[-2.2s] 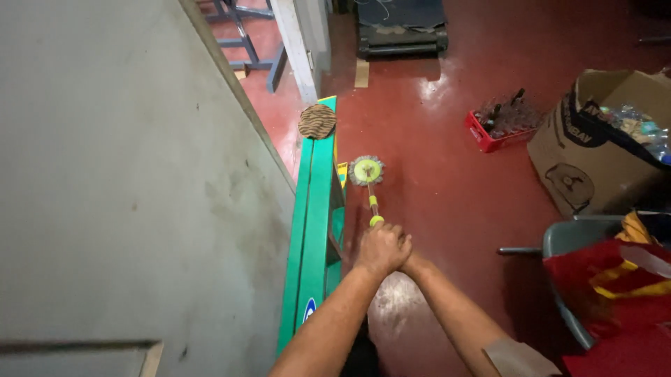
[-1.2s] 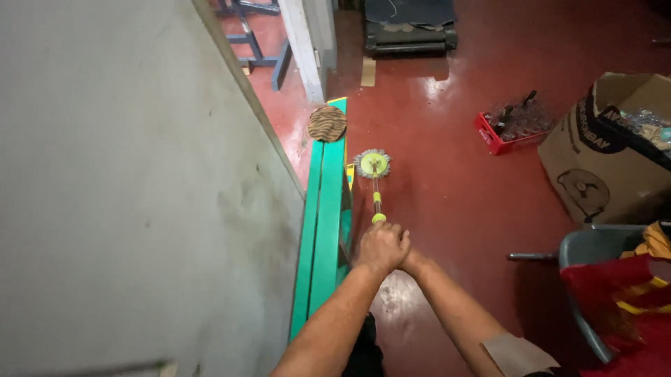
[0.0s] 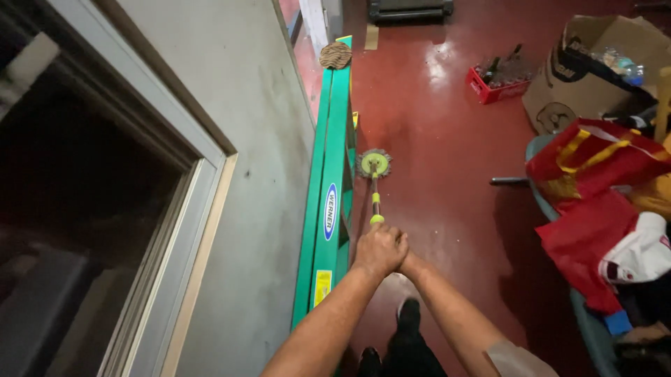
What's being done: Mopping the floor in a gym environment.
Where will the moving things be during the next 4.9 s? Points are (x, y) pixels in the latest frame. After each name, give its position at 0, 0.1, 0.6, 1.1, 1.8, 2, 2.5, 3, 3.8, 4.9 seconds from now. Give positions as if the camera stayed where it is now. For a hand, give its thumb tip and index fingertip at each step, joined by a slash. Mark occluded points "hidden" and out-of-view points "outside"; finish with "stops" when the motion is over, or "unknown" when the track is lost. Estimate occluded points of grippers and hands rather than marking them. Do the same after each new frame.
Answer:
lime-green spin mop: (375, 183) (377, 191) (387, 200) (384, 156) (368, 90) (370, 72) (384, 36) (386, 31) (398, 30) (415, 101)
left hand: (406, 235)/(398, 236) (407, 245)/(399, 246) (424, 251)/(415, 251) (418, 191)/(411, 193) (380, 118)/(375, 120) (384, 98)/(380, 99) (395, 50)/(391, 50) (401, 31)/(398, 33) (414, 35)/(411, 37) (440, 169)/(438, 133)
right hand: (375, 257)/(374, 243) (373, 267)/(371, 255) (383, 268)/(381, 258) (385, 222)/(385, 216) (364, 152)/(365, 146) (366, 135)/(368, 130) (375, 94)/(376, 88) (380, 95)/(381, 89) (396, 96)/(399, 95) (408, 161)/(404, 147)

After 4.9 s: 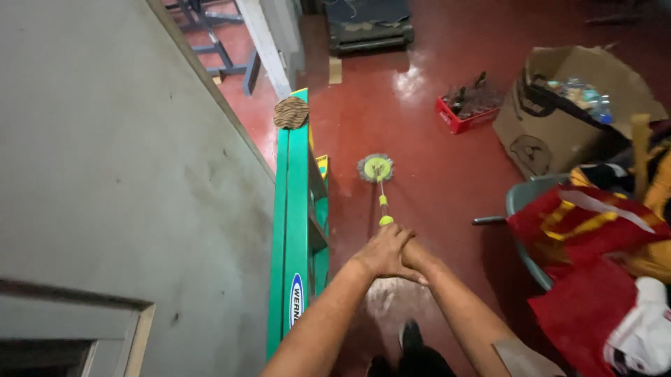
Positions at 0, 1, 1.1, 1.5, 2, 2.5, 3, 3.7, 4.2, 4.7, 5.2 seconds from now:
lime-green spin mop: (381, 187) (432, 276) (427, 266) (390, 214) (383, 168) (392, 113) (391, 66) (383, 23) (397, 0) outside outside
left hand: (419, 282)/(412, 230) (479, 365)/(483, 329) (470, 353)/(475, 319) (411, 284)/(419, 254) (401, 233)/(409, 208) (403, 154)/(410, 128) (400, 106)/(407, 85) (384, 56)/(392, 41) (398, 28)/(405, 14) (410, 9)/outside (413, 19)/(418, 6)
right hand: (381, 252)/(376, 234) (437, 336)/(430, 320) (432, 325)/(428, 309) (386, 269)/(383, 258) (381, 230)/(377, 219) (382, 164)/(381, 156) (381, 119)/(383, 111) (373, 72)/(377, 64) (387, 46)/(390, 44) (400, 31)/(399, 36) (402, 29)/(402, 36)

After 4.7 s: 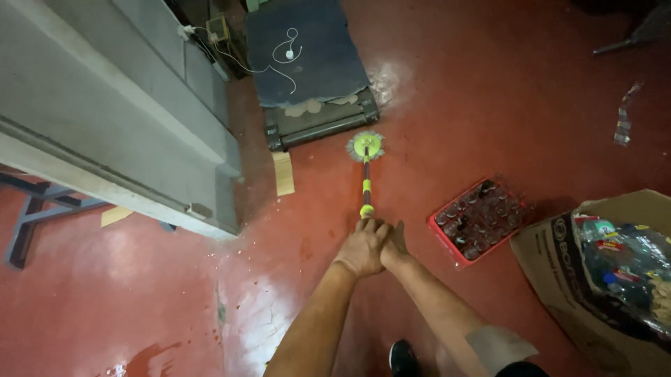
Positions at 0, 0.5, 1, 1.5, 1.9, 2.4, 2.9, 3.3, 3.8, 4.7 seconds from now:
lime-green spin mop: (367, 173) (371, 185) (374, 285) outside outside outside outside outside (419, 359) (413, 125)
left hand: (384, 255)/(390, 227) (392, 276)/(397, 245) outside/(401, 369) outside outside outside outside outside outside (424, 203)/(429, 182)
right hand: (368, 229)/(369, 227) (374, 244)/(374, 240) (372, 354)/(376, 337) outside outside outside outside outside outside (404, 206)/(401, 194)

